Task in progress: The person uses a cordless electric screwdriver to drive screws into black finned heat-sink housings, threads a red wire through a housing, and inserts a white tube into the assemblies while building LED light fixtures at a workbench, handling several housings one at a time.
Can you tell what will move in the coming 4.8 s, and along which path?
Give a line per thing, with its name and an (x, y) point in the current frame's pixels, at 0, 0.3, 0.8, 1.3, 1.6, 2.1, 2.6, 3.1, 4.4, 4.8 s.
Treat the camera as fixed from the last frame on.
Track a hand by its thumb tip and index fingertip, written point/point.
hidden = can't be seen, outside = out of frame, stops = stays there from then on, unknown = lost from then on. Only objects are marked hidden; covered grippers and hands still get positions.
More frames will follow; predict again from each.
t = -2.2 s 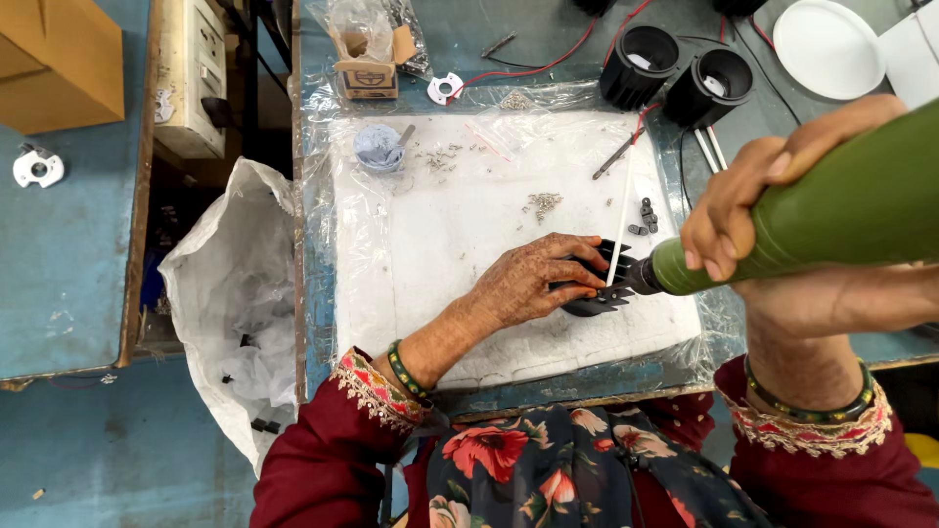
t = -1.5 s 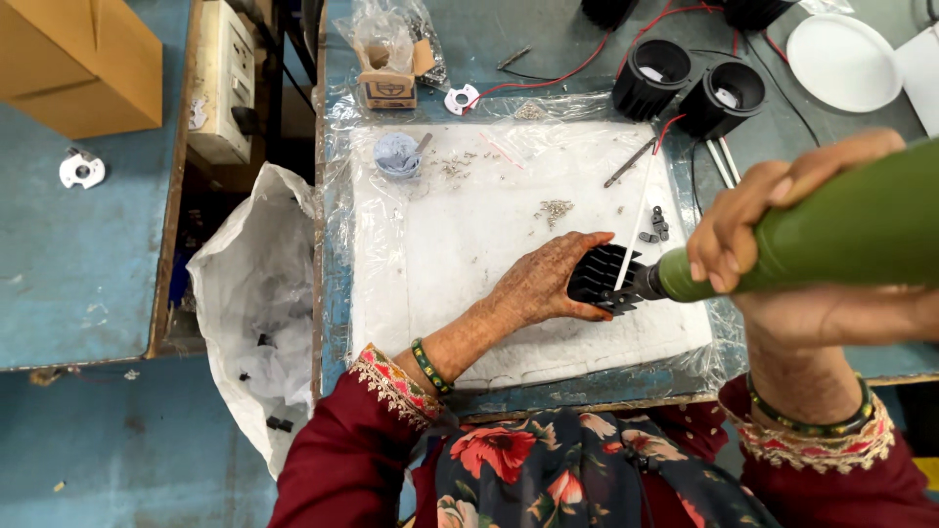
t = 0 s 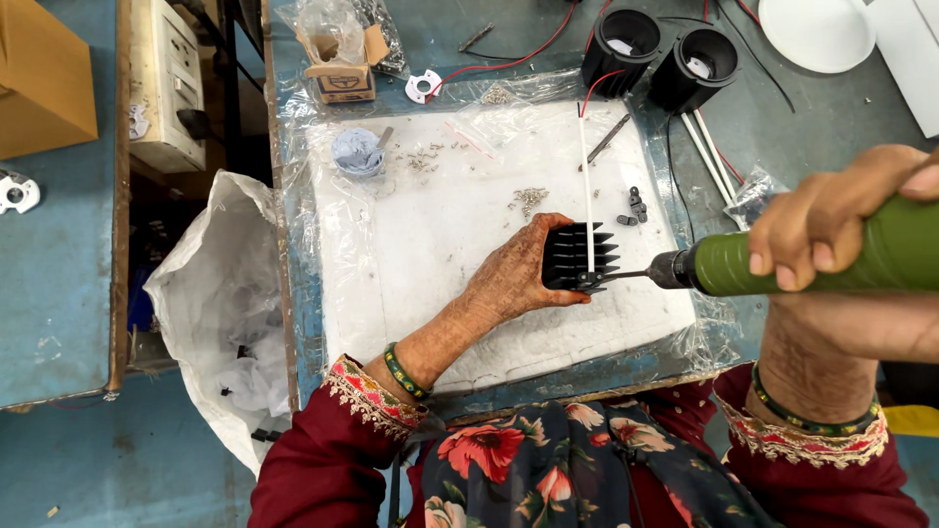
green electric screwdriver: (836, 252) (832, 252) (824, 236) (807, 282) (814, 248) (833, 203) (911, 62) (928, 9) outside (906, 217)
black finned housing with white tube: (578, 258) (578, 260) (578, 262) (580, 267) (579, 264) (575, 257) (597, 245) (603, 243) (597, 269) (601, 274)
left hand: (583, 304)/(566, 225) (584, 304)/(566, 225) (584, 307)/(568, 229) (584, 310)/(568, 235) (584, 306)/(566, 233) (580, 300)/(575, 217) (613, 262)/(585, 195) (618, 255)/(588, 191) (605, 307)/(620, 240) (609, 313)/(627, 246)
right hand: (925, 226)/(868, 219) outside/(884, 194) outside/(850, 182) outside/(854, 233) outside/(835, 202) outside/(811, 163) outside/(918, 14) outside outside/(874, 184) outside/(869, 200)

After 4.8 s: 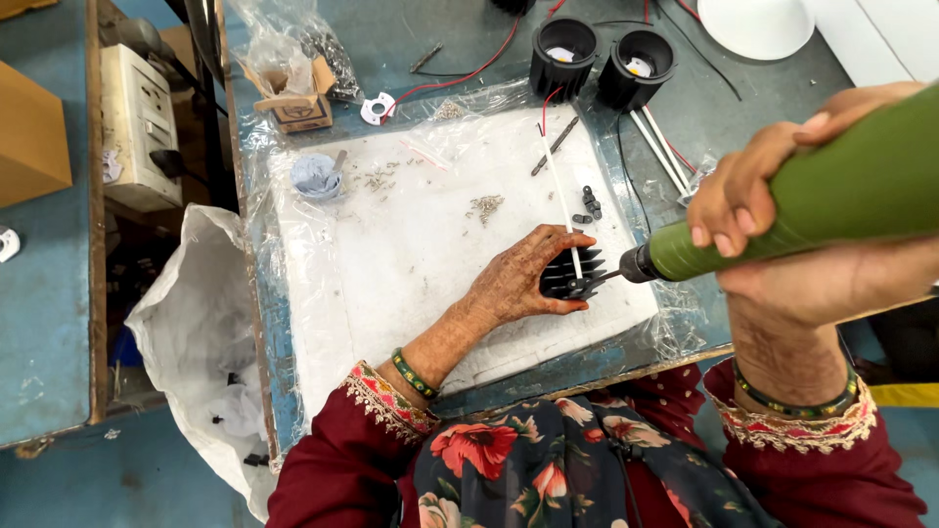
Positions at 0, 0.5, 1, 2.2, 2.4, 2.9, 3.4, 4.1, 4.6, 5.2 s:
green electric screwdriver: (822, 191) (817, 212) (815, 216) (809, 259) (808, 266) (807, 266) (769, 301) (787, 260) (784, 250) (782, 236)
right hand: outside/(791, 178) outside/(824, 175) (899, 203)/(820, 160) (848, 247)/(791, 232) (837, 247)/(774, 266) (837, 265)/(796, 245) (760, 308)/(812, 318) (820, 245)/(800, 241) (829, 237)/(805, 209) (895, 277)/(786, 186)

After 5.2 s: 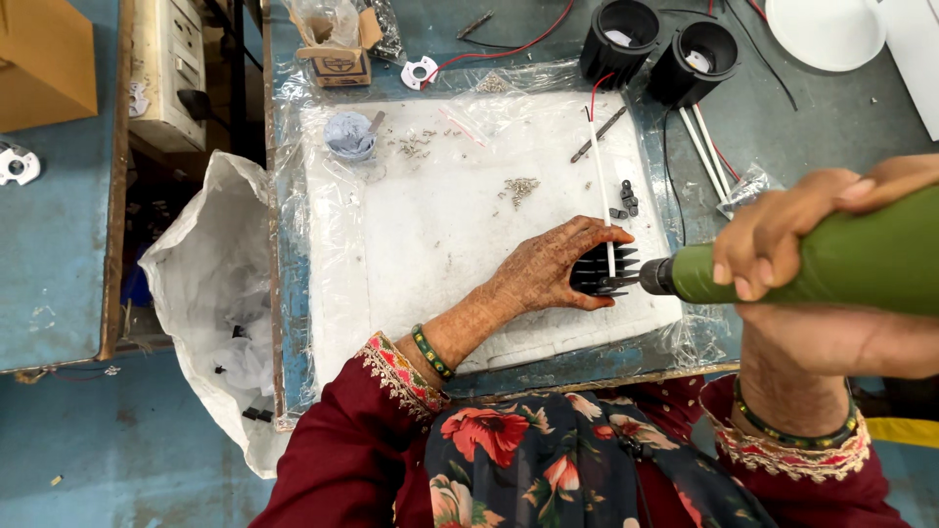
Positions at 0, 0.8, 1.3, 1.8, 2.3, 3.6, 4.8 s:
green electric screwdriver: (836, 257) (850, 287) (859, 264) (861, 248) (859, 257) (862, 263) (844, 254)
left hand: (607, 308)/(627, 242) (601, 309)/(622, 243) (603, 311)/(600, 235) (598, 301)/(597, 274) (599, 302)/(599, 273) (600, 297)/(600, 276) (603, 303)/(604, 223)
right hand: outside/(848, 205) (822, 328)/(815, 239) outside/(887, 264) outside/(840, 255) outside/(850, 254) outside/(904, 213) outside/(785, 223)

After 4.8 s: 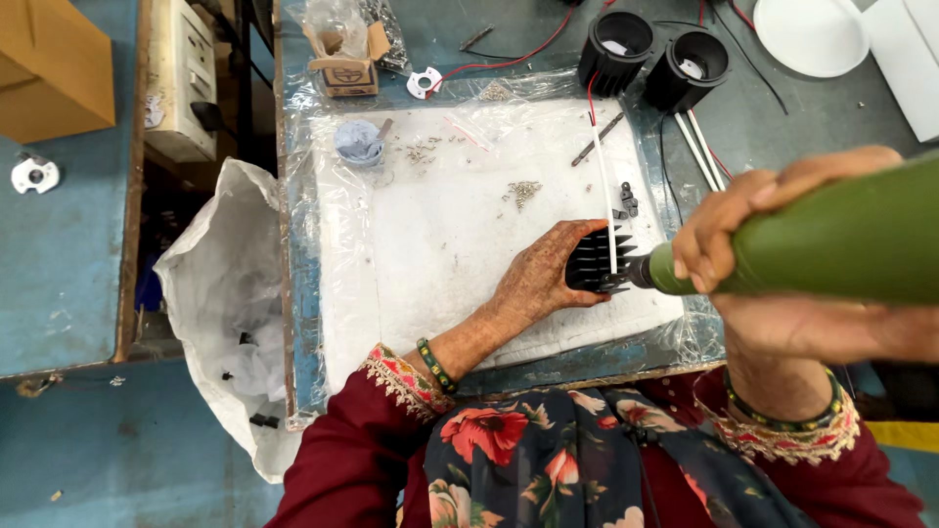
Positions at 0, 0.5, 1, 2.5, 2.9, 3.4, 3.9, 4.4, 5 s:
green electric screwdriver: (836, 245) (851, 223) outside (920, 185) (912, 179) (909, 199) (904, 200) (904, 185) (870, 232)
black finned housing with white tube: (599, 261) (597, 259) (599, 230) (619, 269) (619, 269) (602, 267) stops
left hand: (606, 303)/(605, 225) (600, 298)/(598, 221) (600, 248)/(588, 181) (661, 349)/(685, 309) (628, 329)/(626, 206) (593, 299)/(593, 221) (595, 300)/(598, 223) (595, 304)/(598, 226) (603, 305)/(602, 230)
right hand: outside/(779, 218) (935, 279)/(764, 204) outside outside/(810, 207) outside/(792, 189) outside/(851, 190) outside/(848, 173) (817, 259)/(815, 190) (743, 229)/(797, 194)

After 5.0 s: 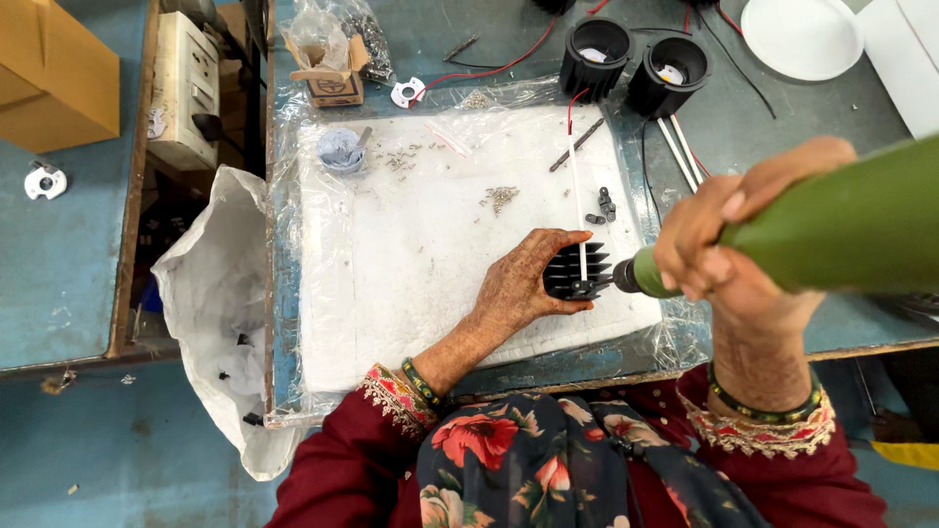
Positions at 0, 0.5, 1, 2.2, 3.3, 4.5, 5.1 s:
green electric screwdriver: (822, 232) (815, 226) (802, 207) (713, 251) (720, 277) (876, 149) (908, 147)
left hand: (589, 310)/(586, 235) (586, 315)/(585, 241) (588, 317)/(586, 242) (601, 327)/(602, 253) (603, 330)/(607, 256) (606, 286)/(595, 217) (606, 275)/(588, 211)
right hand: (700, 230)/(750, 194) (706, 240)/(743, 195) (916, 263)/(771, 228) (764, 343)/(825, 333) (793, 365)/(857, 363) outside/(889, 57) outside/(873, 89)

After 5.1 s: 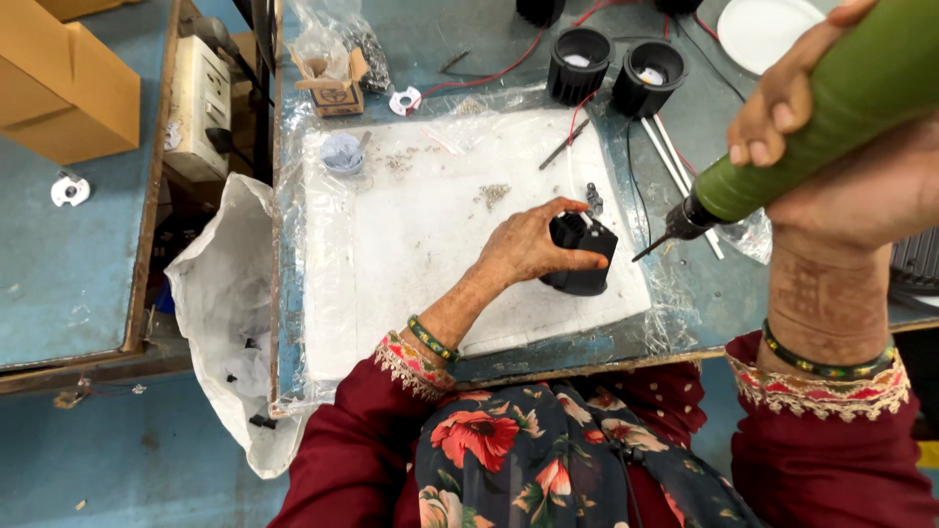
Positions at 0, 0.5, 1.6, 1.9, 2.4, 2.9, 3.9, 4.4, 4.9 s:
green electric screwdriver: (836, 110) outside outside outside outside outside stops
black finned housing with white tube: (580, 254) (552, 163) outside outside outside hidden hidden hidden hidden
black finned housing with red wire: (540, 10) (540, 10) outside outside (502, 65) (651, 260) (594, 273) (551, 270) (564, 278)
left hand: (599, 270)/(581, 211) (570, 195)/(544, 110) (586, 2)/outside outside (532, 191)/(476, 82) (629, 323)/(653, 240) (584, 306)/(565, 257) (507, 288)/(521, 270) (505, 347)/(504, 295)
right hand: outside/(827, 74) outside (765, 48)/outside outside (685, 35)/(671, 4) (683, 297)/(639, 254) (601, 317)/(589, 281) (564, 291)/(571, 275) (530, 337)/(540, 320)

